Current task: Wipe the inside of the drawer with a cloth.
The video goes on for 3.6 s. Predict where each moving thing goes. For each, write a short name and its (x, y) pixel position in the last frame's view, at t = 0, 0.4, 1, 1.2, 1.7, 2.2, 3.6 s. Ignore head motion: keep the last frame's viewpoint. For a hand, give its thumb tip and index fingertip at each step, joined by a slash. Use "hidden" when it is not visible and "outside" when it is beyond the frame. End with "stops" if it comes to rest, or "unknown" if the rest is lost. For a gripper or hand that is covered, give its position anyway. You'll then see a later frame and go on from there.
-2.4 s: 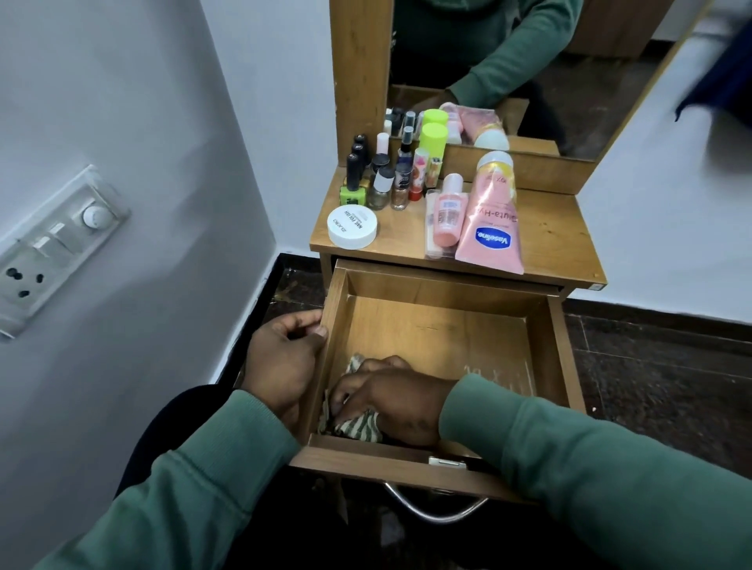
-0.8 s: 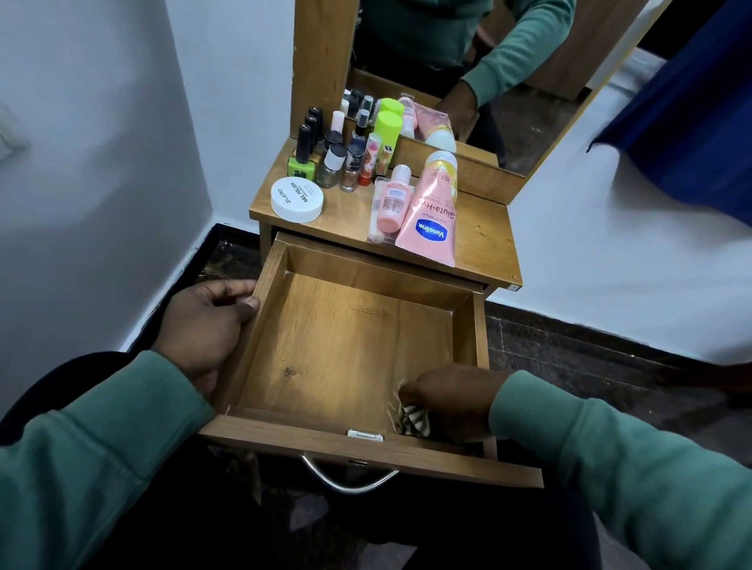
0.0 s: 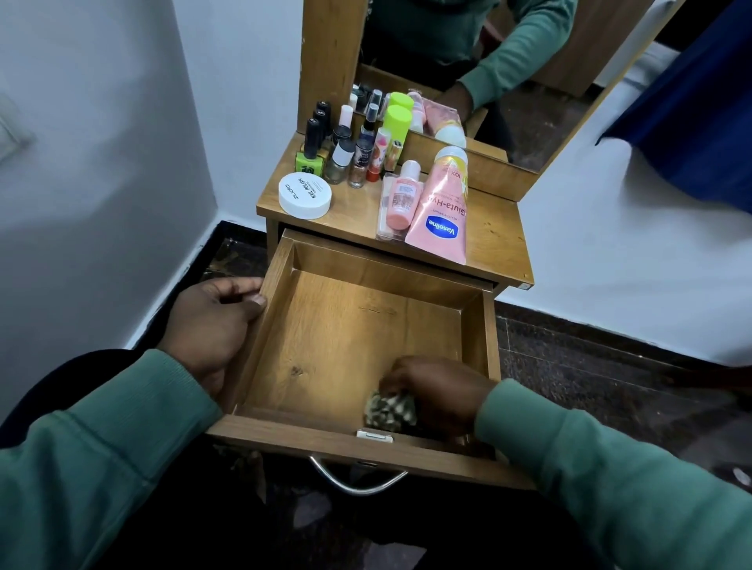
green and white checked cloth: (389, 410) (398, 320) (361, 406) (436, 388) (426, 367) (420, 424) (430, 331)
left hand: (263, 297)/(270, 281) (261, 297)/(270, 283) (260, 296)/(268, 282) (262, 296)/(269, 284) (261, 296)/(270, 283) (261, 296)/(271, 286) (427, 370)/(468, 334)
right hand: (398, 400)/(377, 388) (415, 315)/(407, 296) (371, 406)/(356, 405) (437, 372)/(425, 358) (434, 356)/(421, 335) (437, 428)/(419, 406) (523, 335)/(529, 327)

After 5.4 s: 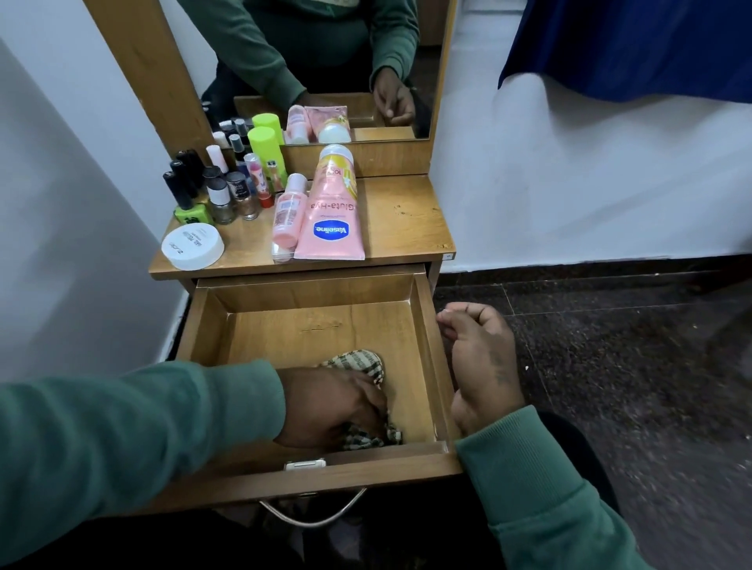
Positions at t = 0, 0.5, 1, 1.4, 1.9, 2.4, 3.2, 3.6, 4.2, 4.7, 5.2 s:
green and white checked cloth: (362, 394) (302, 368) (237, 341) (245, 308) (372, 317) (350, 353) (241, 382) (275, 370) (327, 351) (370, 336) (349, 320)
right hand: (443, 317)/(444, 309) (443, 313)/(447, 302) (436, 312)/(440, 307) (432, 314)/(436, 307) (432, 307)/(431, 296) (363, 348)/(363, 339) (258, 404)/(232, 358) (279, 434)/(237, 398) (374, 414)/(354, 400) (388, 373)/(382, 343) (376, 374)/(357, 330)

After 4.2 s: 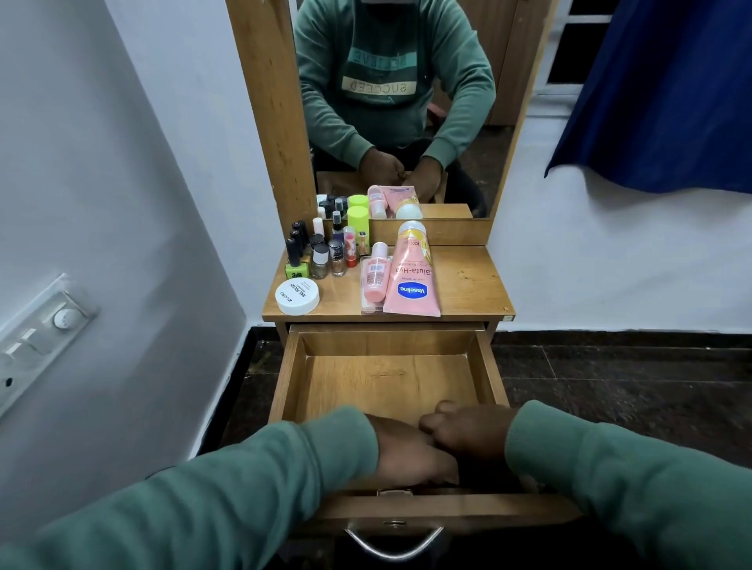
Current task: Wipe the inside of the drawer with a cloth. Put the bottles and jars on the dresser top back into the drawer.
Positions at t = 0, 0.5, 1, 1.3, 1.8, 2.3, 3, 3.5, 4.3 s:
green and white checked cloth: (402, 394) (439, 383) (420, 368) (387, 377) (373, 403) (425, 394) (459, 276) (457, 275) (469, 276)
left hand: (457, 467)/(436, 483) (455, 431)/(445, 434) (417, 387)/(405, 352) (382, 407)/(379, 358) (344, 430)/(349, 384) (403, 348)/(419, 359) (463, 337)/(467, 271) (431, 335)/(437, 288) (271, 252)/(276, 243)
right hand: (440, 457)/(419, 442) (452, 419)/(444, 391) (439, 419)/(422, 377) (420, 431)/(395, 391) (373, 381)/(363, 395) (446, 348)/(438, 337) (469, 264)/(472, 249) (449, 272)/(442, 253) (307, 248)/(294, 234)

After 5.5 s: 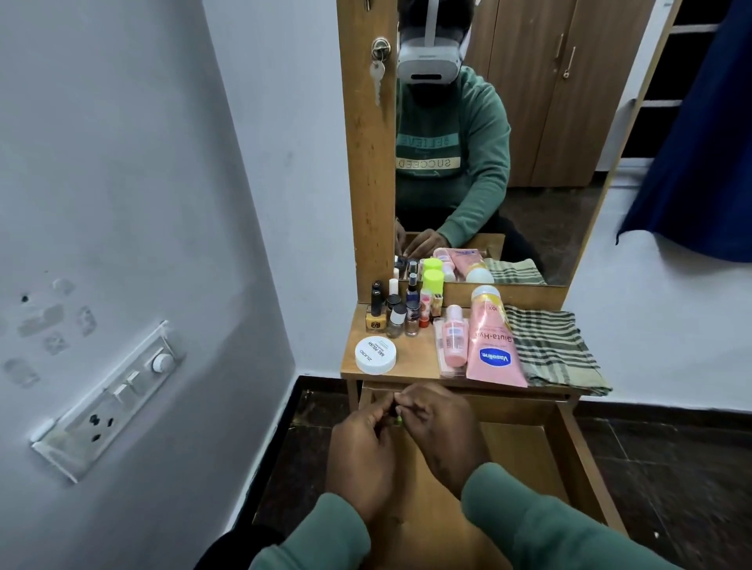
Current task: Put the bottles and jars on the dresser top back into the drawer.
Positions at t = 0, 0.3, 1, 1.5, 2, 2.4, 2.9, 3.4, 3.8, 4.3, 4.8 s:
lime green nail polish bottle with black cap: (397, 415) (386, 415) (384, 409) stops
amber yellow nail polish bottle with black cap: (376, 316) (376, 316) (376, 316) (376, 316) (376, 316) (373, 315) (374, 309) (393, 422) (383, 417) stops
left hand: (384, 422)/(400, 386) (371, 427)/(391, 387) (377, 438)/(380, 387) (368, 433)/(382, 396) (347, 317)/(356, 288) (355, 324)/(371, 297) (347, 325)/(368, 284) (365, 451)/(396, 394) (374, 454)/(382, 396) (370, 450)/(381, 395) (344, 314)/(359, 276)
right hand: (403, 406)/(397, 397) (394, 405)/(387, 395) (390, 401)/(383, 394) (407, 399)/(402, 384) (382, 296)/(381, 288) (381, 298)/(380, 299) (376, 287)/(375, 282) (396, 408)/(392, 405) (390, 411)/(386, 413) (394, 416)/(387, 408) (391, 277)/(380, 265)

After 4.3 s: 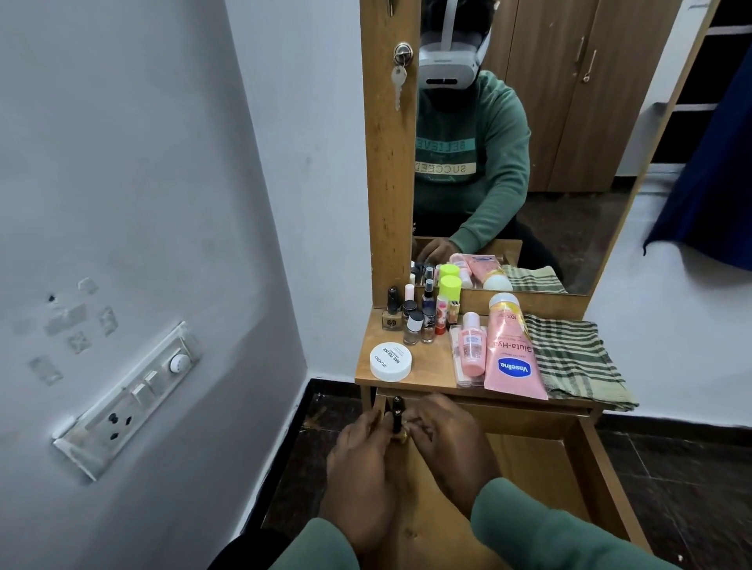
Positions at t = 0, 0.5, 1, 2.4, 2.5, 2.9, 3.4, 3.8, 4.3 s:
beige-brown nail polish bottle with black cap: (392, 315) (392, 315) (390, 314) (394, 438) stops
dark nail polish bottle with white label and black cap: hidden hidden hidden (393, 307) (393, 307) (393, 307) (393, 307) (388, 304) (409, 412)
left hand: (383, 459)/(395, 403) (360, 320)/(375, 281) (371, 325)/(390, 296) (382, 457)/(396, 412) (383, 456)/(395, 412) (381, 443)/(400, 407) (381, 306)/(391, 298) (389, 301)/(396, 296) (377, 425)/(421, 385)
right hand: (408, 424)/(401, 416) (407, 283)/(396, 271) (394, 298)/(389, 300) (398, 432)/(392, 435) (398, 432)/(391, 432) (399, 419)/(391, 413) (406, 286)/(403, 284) (397, 288)/(392, 286) (411, 403)/(404, 395)

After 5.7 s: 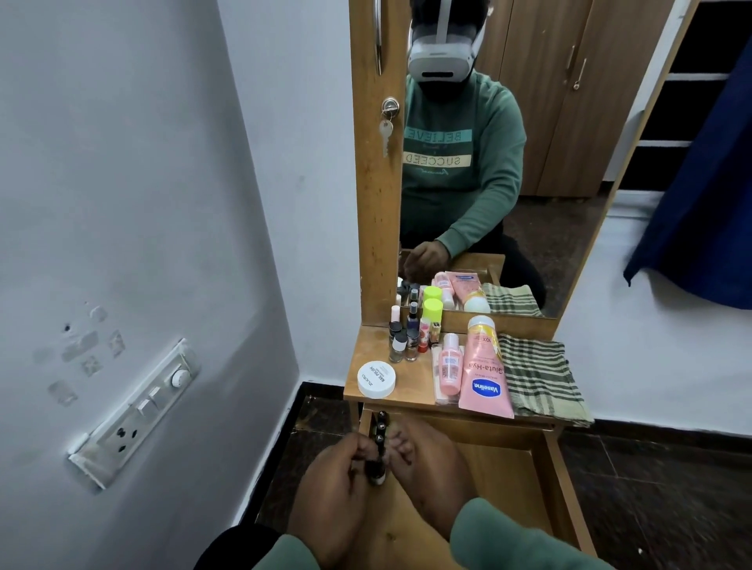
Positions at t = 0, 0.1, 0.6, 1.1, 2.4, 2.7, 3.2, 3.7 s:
nail polish bottle with tall white cap: (395, 319) (395, 319) (395, 319) (392, 322) (407, 433) (406, 427) (398, 426) hidden
left hand: (358, 470)/(382, 462) (364, 434)/(386, 424) (377, 314)/(386, 307) (379, 318)/(388, 310) (401, 495)/(418, 488) (409, 492)/(416, 479) (407, 491)/(416, 477) (412, 454)/(426, 448)
right hand: (387, 454)/(386, 441) (393, 410)/(390, 398) (405, 300)/(393, 298) (400, 303)/(397, 303) (412, 439)/(411, 444) (416, 436)/(410, 432) (412, 435)/(404, 430) (418, 399)/(409, 393)

